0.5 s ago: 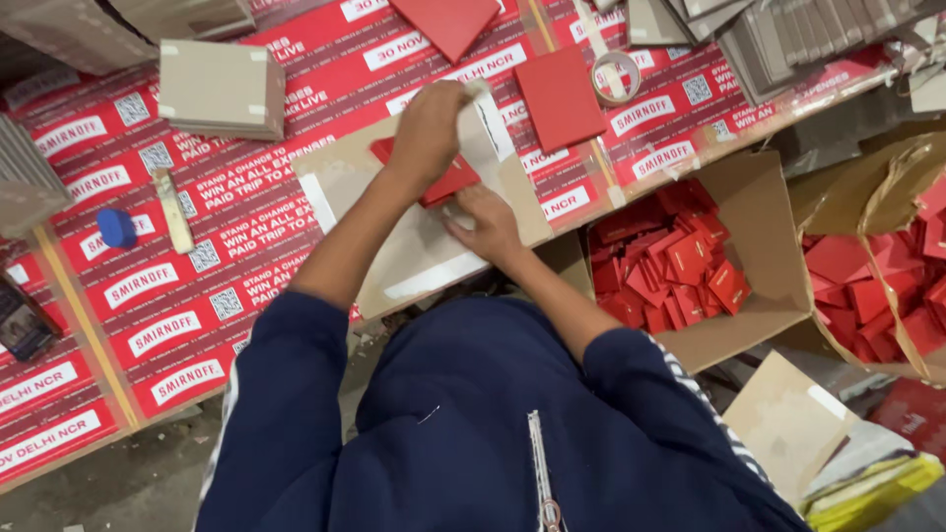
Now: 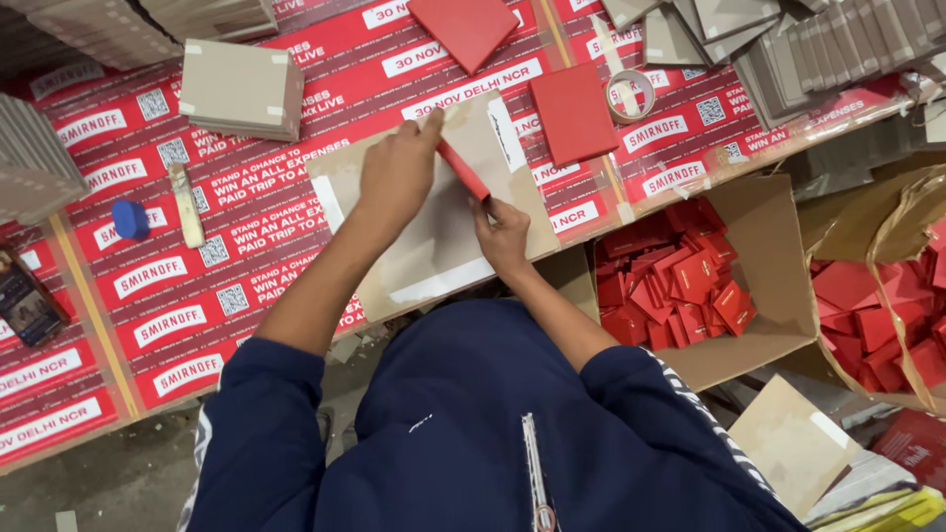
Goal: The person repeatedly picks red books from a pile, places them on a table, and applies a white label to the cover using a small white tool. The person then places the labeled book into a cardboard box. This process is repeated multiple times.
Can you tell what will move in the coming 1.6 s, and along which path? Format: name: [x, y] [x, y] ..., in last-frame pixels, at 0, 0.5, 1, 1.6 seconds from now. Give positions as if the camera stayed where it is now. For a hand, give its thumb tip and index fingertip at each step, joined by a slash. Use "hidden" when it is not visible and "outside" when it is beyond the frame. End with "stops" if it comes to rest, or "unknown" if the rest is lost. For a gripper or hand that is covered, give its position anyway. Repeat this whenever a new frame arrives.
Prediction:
red book: [463, 170] [458, 159] [442, 172] [457, 181]
small white tool: [445, 117] [503, 186] [405, 121] [452, 150]
left hand: [426, 147]/[435, 103] [483, 211]/[498, 176] [414, 136]/[412, 114] [437, 178]/[446, 141]
right hand: [475, 200]/[479, 204] [478, 191]/[475, 199] [477, 158]/[468, 156] [494, 171]/[477, 183]

